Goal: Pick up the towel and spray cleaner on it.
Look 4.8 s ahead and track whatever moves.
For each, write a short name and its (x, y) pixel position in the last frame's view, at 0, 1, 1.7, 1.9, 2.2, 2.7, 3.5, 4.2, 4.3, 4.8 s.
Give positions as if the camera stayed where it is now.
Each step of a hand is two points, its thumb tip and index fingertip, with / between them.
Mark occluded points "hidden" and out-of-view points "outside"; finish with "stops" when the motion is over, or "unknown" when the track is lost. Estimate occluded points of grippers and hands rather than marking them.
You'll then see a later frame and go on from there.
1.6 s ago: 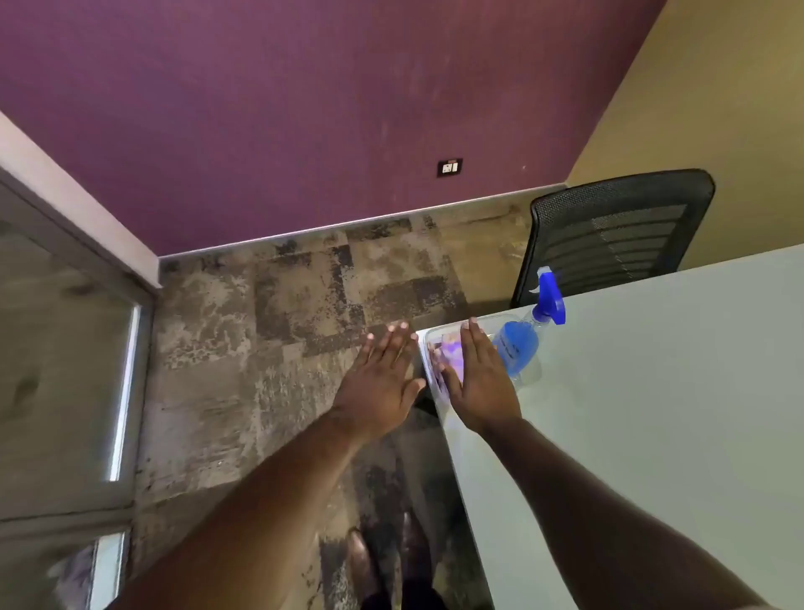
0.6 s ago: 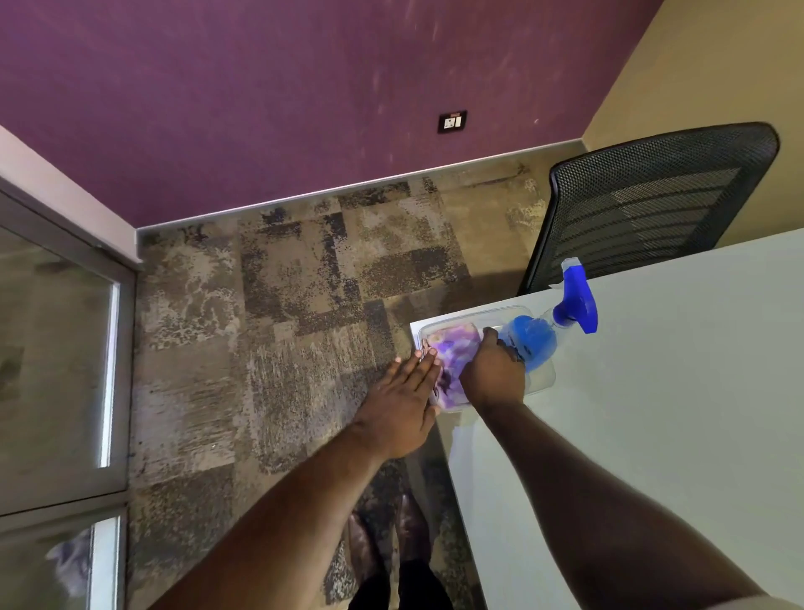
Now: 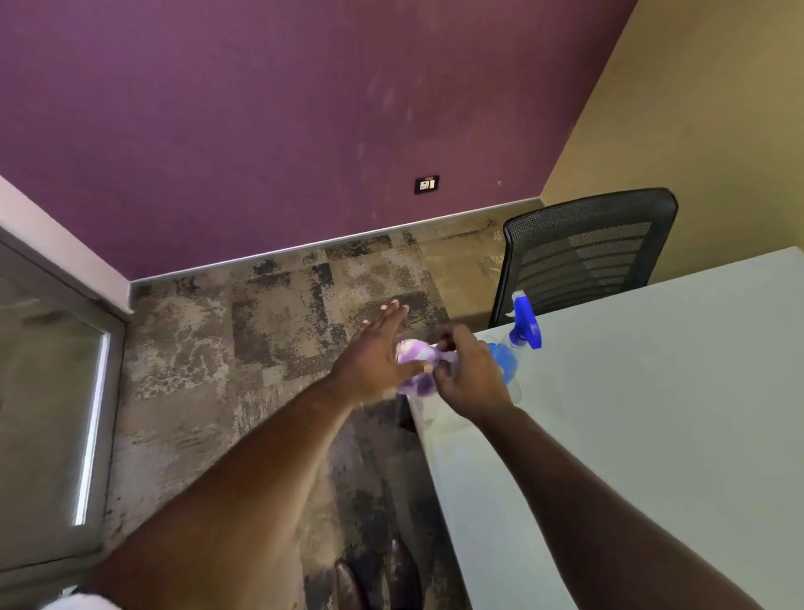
purple and white striped towel: (420, 365) (363, 174) (375, 232) (386, 258) (388, 279) (365, 254) outside outside outside outside
blue spray bottle: (509, 351) (509, 351) (509, 351) (509, 351) (495, 362) (491, 351) (447, 194) (176, 171) (209, 181) (435, 174)
left hand: (430, 363)/(406, 307) (346, 179)/(351, 171) (362, 224)/(368, 218) (371, 250)/(377, 245) (376, 270)/(382, 267) (353, 246)/(359, 241) outside outside outside outside
right hand: (434, 366)/(437, 339) (427, 149)/(442, 104) (507, 268)/(532, 250) (503, 318)/(540, 293) (497, 339)/(514, 322) (496, 315)/(506, 305) outside unknown

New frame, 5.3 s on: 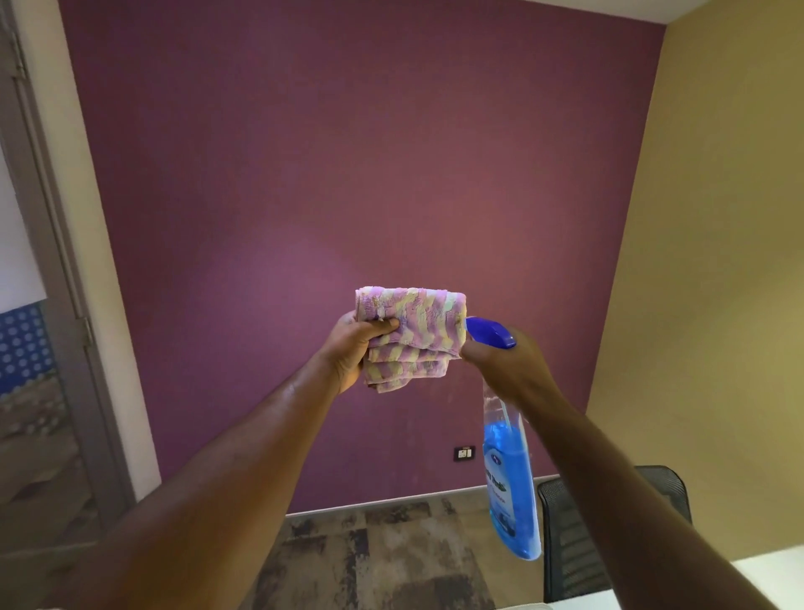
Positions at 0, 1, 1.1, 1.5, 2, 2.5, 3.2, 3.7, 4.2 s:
purple and white striped towel: (411, 333) (412, 327) (410, 327) (415, 329) (429, 337) (433, 353) (453, 435) (433, 488) (432, 497)
blue spray bottle: (509, 457) (483, 496) (485, 497) (526, 488) (520, 465) (524, 481) (546, 544) (555, 599) outside
left hand: (398, 329)/(399, 325) (403, 321)/(403, 314) (400, 321)/(400, 314) (404, 323)/(404, 320) (420, 332)/(421, 327) (423, 349)/(422, 344) (444, 433)/(440, 428) (426, 483)/(427, 477) (426, 492)/(427, 486)
right hand: (464, 349)/(479, 361) (429, 390)/(432, 399) (434, 390)/(438, 399) (480, 390)/(489, 404) (473, 367)/(482, 374) (486, 386)/(497, 401) (522, 482)/(528, 490) (537, 562)/(541, 551) (551, 603)/(560, 571)

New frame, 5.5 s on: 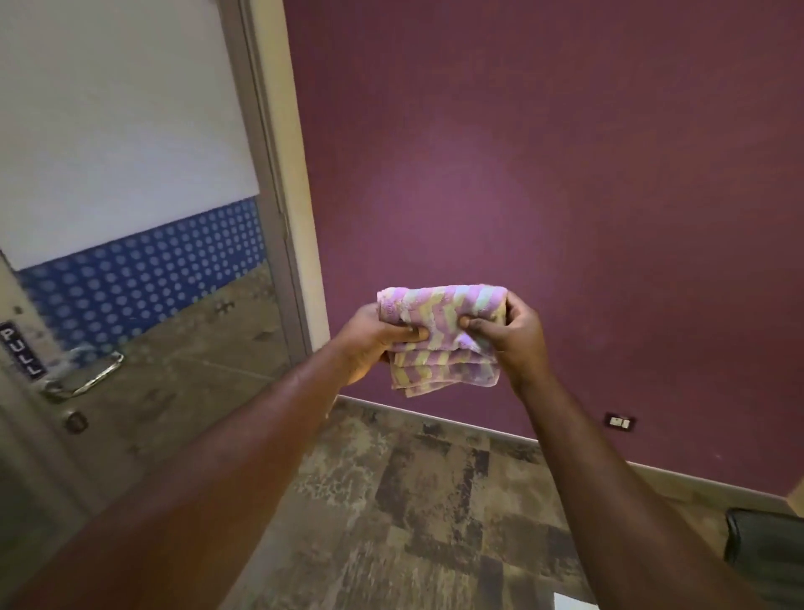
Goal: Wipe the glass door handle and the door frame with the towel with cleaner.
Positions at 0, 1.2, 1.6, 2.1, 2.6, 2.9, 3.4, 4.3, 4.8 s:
purple and white striped towel: (442, 337) (130, 280) (118, 297) (118, 304) (50, 293) (4, 321) (9, 330) (64, 374) (73, 379)
left hand: (423, 342)/(423, 325) (111, 278)/(110, 280) (78, 293)/(58, 287) outside outside stops
right hand: (464, 329)/(474, 308) (150, 263)/(130, 280) (109, 303)/(116, 320) (113, 317)/(122, 328) (43, 308)/(65, 290) (20, 326)/(0, 307) (5, 339)/outside (59, 396)/(49, 393) (78, 402)/(60, 402)

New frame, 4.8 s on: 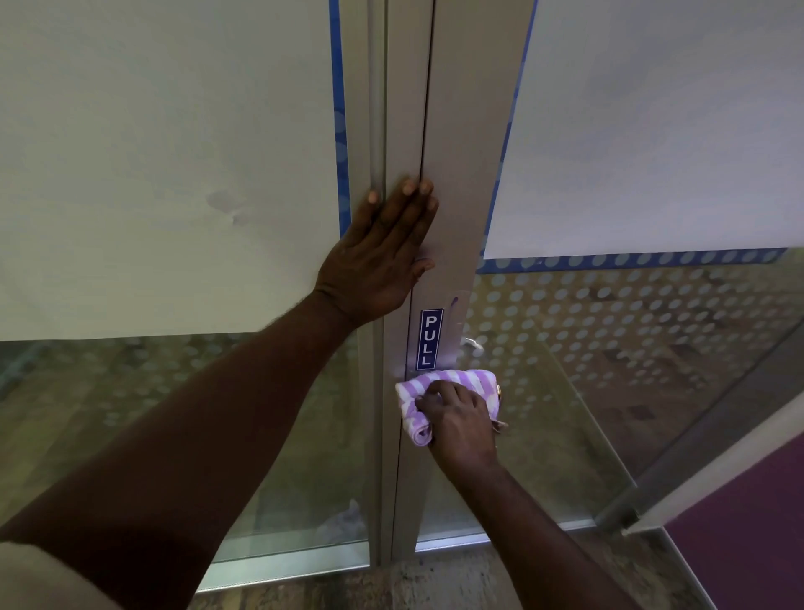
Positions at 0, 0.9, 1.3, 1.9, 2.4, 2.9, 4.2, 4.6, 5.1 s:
purple and white striped towel: (446, 396) (474, 415) (479, 402) (498, 417) (470, 429) (448, 456) (507, 414) (509, 462) (484, 431)
left hand: (426, 249)/(419, 192) (426, 249)/(420, 191) (426, 249)/(420, 192) (428, 250)/(421, 192) (427, 250)/(421, 192) (429, 252)/(424, 192) (437, 314)/(448, 326) (519, 424)/(526, 398) (482, 340)/(476, 344)
right hand: (433, 429)/(421, 414) (465, 450)/(455, 424) (475, 423)/(475, 397) (486, 426)/(489, 412) (459, 447)/(475, 418) (452, 480)/(451, 450) (612, 399)/(566, 380) (588, 400)/(546, 388) (623, 412)/(515, 408)

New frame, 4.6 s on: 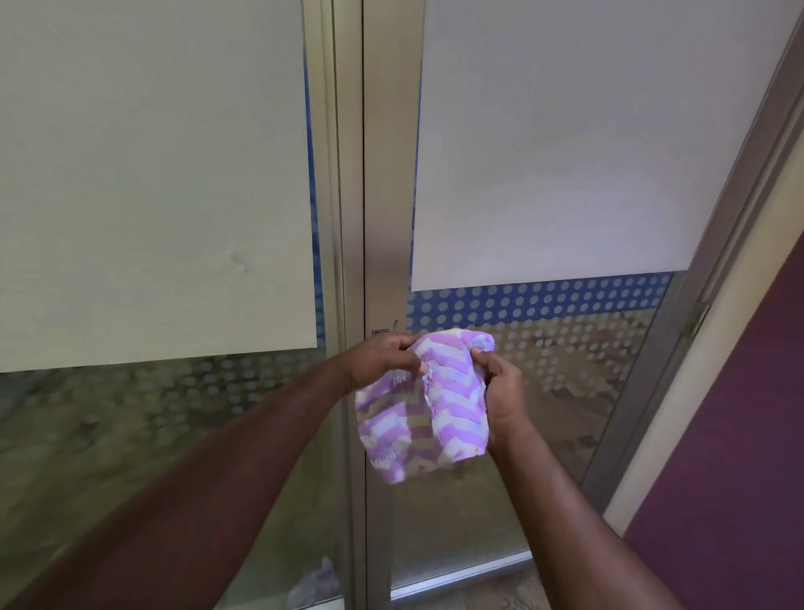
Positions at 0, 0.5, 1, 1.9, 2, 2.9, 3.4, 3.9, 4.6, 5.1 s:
purple and white striped towel: (425, 400) (411, 387) (419, 384) (434, 388) (427, 390) (415, 329) (406, 334) (392, 361) (403, 403) (433, 396)
left hand: (425, 369)/(433, 361) (403, 328)/(402, 335) (410, 351)/(408, 326) (410, 368)/(403, 355) (411, 365)/(404, 346) (368, 255)/(377, 220) (371, 256)/(375, 220) stops
right hand: (466, 356)/(443, 353) (485, 360)/(432, 376) (439, 387)/(460, 354) (450, 386)/(445, 379) (437, 394)/(436, 382) (402, 351)/(411, 325) (387, 367)/(394, 333) (377, 396)/(373, 362) (388, 436)/(379, 404) (424, 436)/(414, 398)

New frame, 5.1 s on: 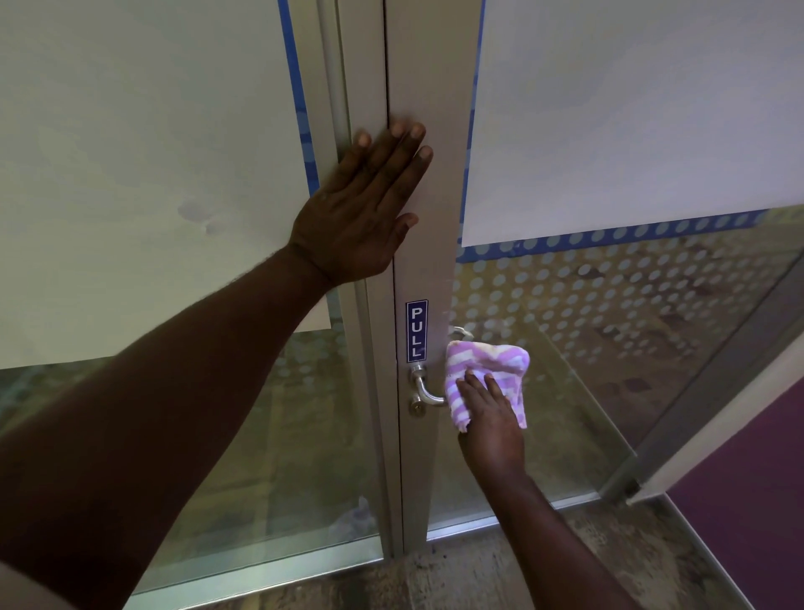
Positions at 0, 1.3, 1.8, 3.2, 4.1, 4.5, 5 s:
purple and white striped towel: (486, 380) (471, 411) (422, 412) (479, 455) (522, 410) (542, 416) (481, 330)
left hand: (408, 201)/(407, 137) (409, 203)/(408, 138) (408, 202)/(408, 138) (482, 419)/(493, 364) (500, 446)/(491, 408) (390, 262)/(404, 218) (408, 202)/(430, 152)
right hand: (474, 432)/(460, 382) (464, 427)/(469, 391) (419, 432)/(426, 395) (512, 471)/(490, 432) (501, 422)/(488, 405) (517, 429)/(530, 421) (462, 363)/(471, 361)

